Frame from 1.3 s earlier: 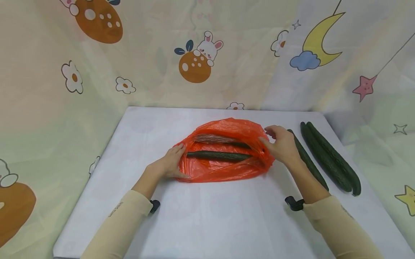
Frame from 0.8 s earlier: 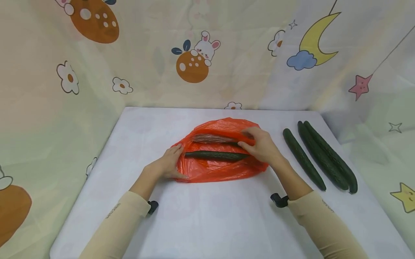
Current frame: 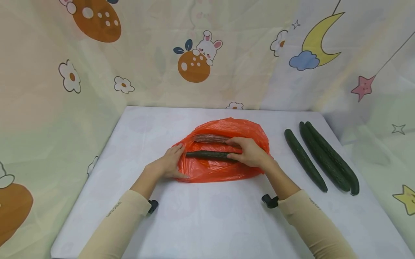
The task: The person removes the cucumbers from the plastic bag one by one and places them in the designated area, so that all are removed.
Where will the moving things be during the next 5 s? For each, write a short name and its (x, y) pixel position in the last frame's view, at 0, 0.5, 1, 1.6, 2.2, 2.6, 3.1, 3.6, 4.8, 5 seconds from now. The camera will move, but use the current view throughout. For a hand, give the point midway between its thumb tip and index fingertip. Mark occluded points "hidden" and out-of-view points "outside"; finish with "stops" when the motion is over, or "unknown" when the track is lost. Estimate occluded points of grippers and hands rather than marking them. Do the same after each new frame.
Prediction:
slender green cucumber: (219, 155) (219, 155) (219, 155) (219, 156) (220, 157) (220, 151) (220, 145) (223, 134) (245, 105) (252, 101)
right hand: (228, 151) (228, 155) (227, 157) (226, 159) (227, 159) (228, 155) (228, 150) (229, 139) (246, 114) (252, 110)

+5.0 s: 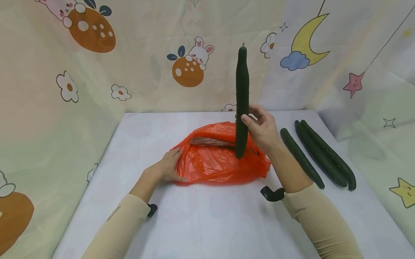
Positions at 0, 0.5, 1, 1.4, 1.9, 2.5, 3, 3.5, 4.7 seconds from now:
slender green cucumber: (243, 102) (255, 108) (266, 118) (278, 127) (288, 145) (291, 156) (290, 158) stops
right hand: (243, 111) (257, 110) (268, 119) (280, 127) (289, 141) (292, 151) (289, 153) (299, 141) (283, 130)

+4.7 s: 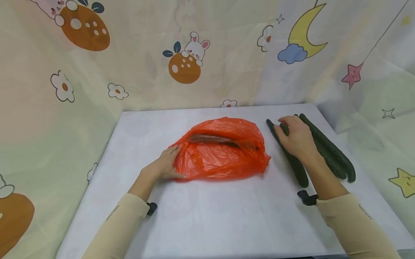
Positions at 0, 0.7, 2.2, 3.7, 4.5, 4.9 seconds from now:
tapered green cucumber: (223, 141) (223, 141) (223, 141) (202, 139) (201, 138) (197, 139)
red plastic bag: (222, 150) (212, 153) (203, 153) (205, 151) stops
left hand: (185, 163) (175, 167) (169, 163) (171, 163) (172, 158) unknown
right hand: (281, 125) (256, 123) (205, 136) (192, 146) (196, 141) (190, 140)

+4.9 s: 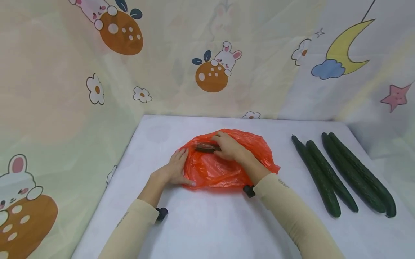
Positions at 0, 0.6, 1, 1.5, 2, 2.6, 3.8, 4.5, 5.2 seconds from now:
tapered green cucumber: (226, 152) (226, 152) (227, 152) (229, 152) (226, 156) (223, 155) (224, 139) (238, 140) (266, 124)
right hand: (212, 150) (200, 155) (208, 152) (221, 155) (218, 157) (217, 157) (221, 137) (234, 137) (265, 117)

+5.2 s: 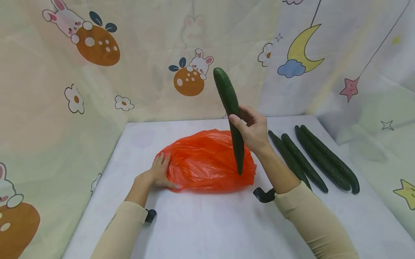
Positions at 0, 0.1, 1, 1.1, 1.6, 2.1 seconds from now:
tapered green cucumber: (233, 119) (237, 122) (271, 148) (273, 151) (279, 158) (283, 165)
right hand: (232, 113) (236, 113) (269, 139) (270, 142) (276, 148) (277, 154)

